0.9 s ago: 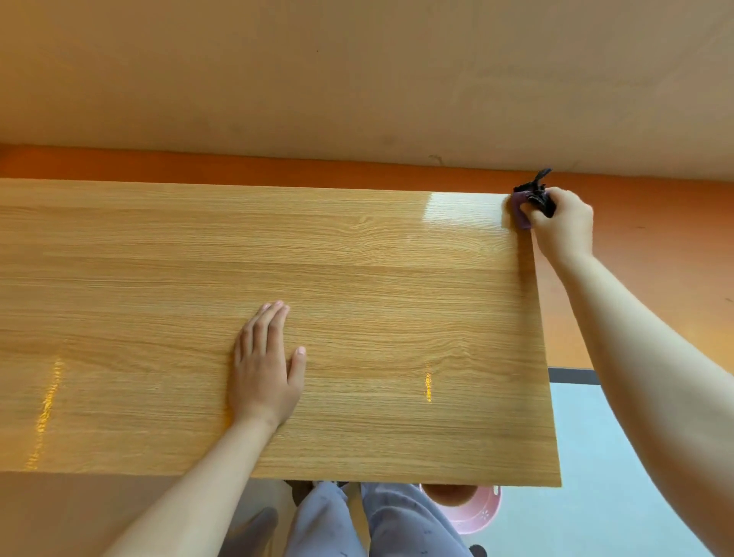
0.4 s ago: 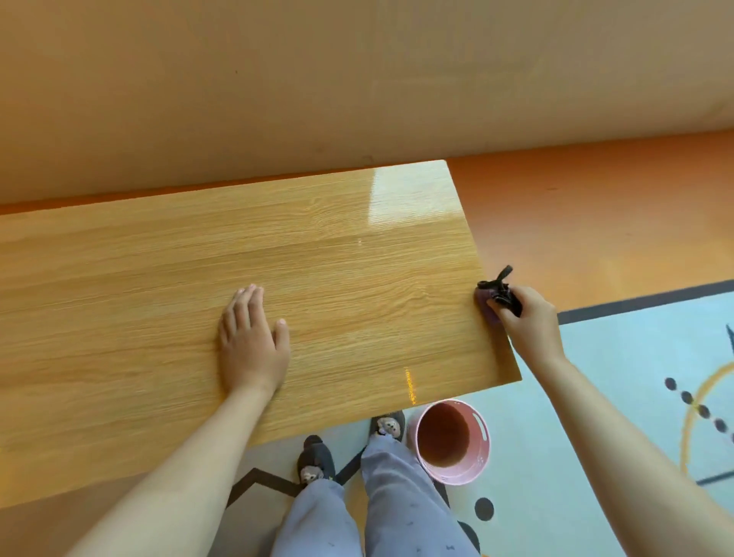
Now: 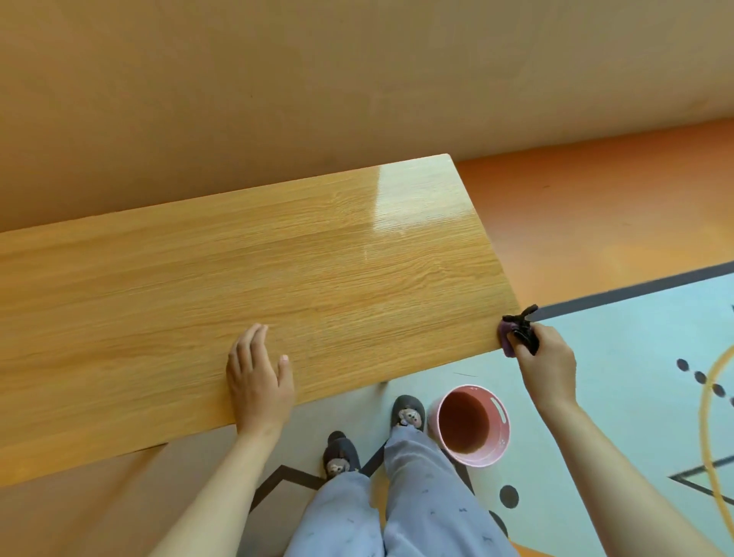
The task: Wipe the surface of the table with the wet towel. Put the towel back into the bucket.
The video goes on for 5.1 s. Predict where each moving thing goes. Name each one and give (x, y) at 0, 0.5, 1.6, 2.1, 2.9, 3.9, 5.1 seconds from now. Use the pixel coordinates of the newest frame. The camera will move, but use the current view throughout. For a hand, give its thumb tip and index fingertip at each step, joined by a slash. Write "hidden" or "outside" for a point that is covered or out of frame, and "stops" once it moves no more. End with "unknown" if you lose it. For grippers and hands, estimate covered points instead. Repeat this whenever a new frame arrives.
purple towel with black trim: (516, 333) (336, 357) (449, 375) (665, 427) (696, 387) (714, 424) (457, 417)
left hand: (281, 358)/(263, 330) (238, 441)/(210, 409) (363, 379)/(358, 341) (658, 429)/(657, 407) (694, 378)/(667, 374) outside/(723, 379) (443, 423)/(449, 407)
right hand: (514, 336)/(517, 347) (339, 366)/(341, 355) (446, 376)/(454, 366) (678, 421)/(642, 398) (733, 369)/(723, 374) outside/(715, 397) (466, 429)/(472, 410)

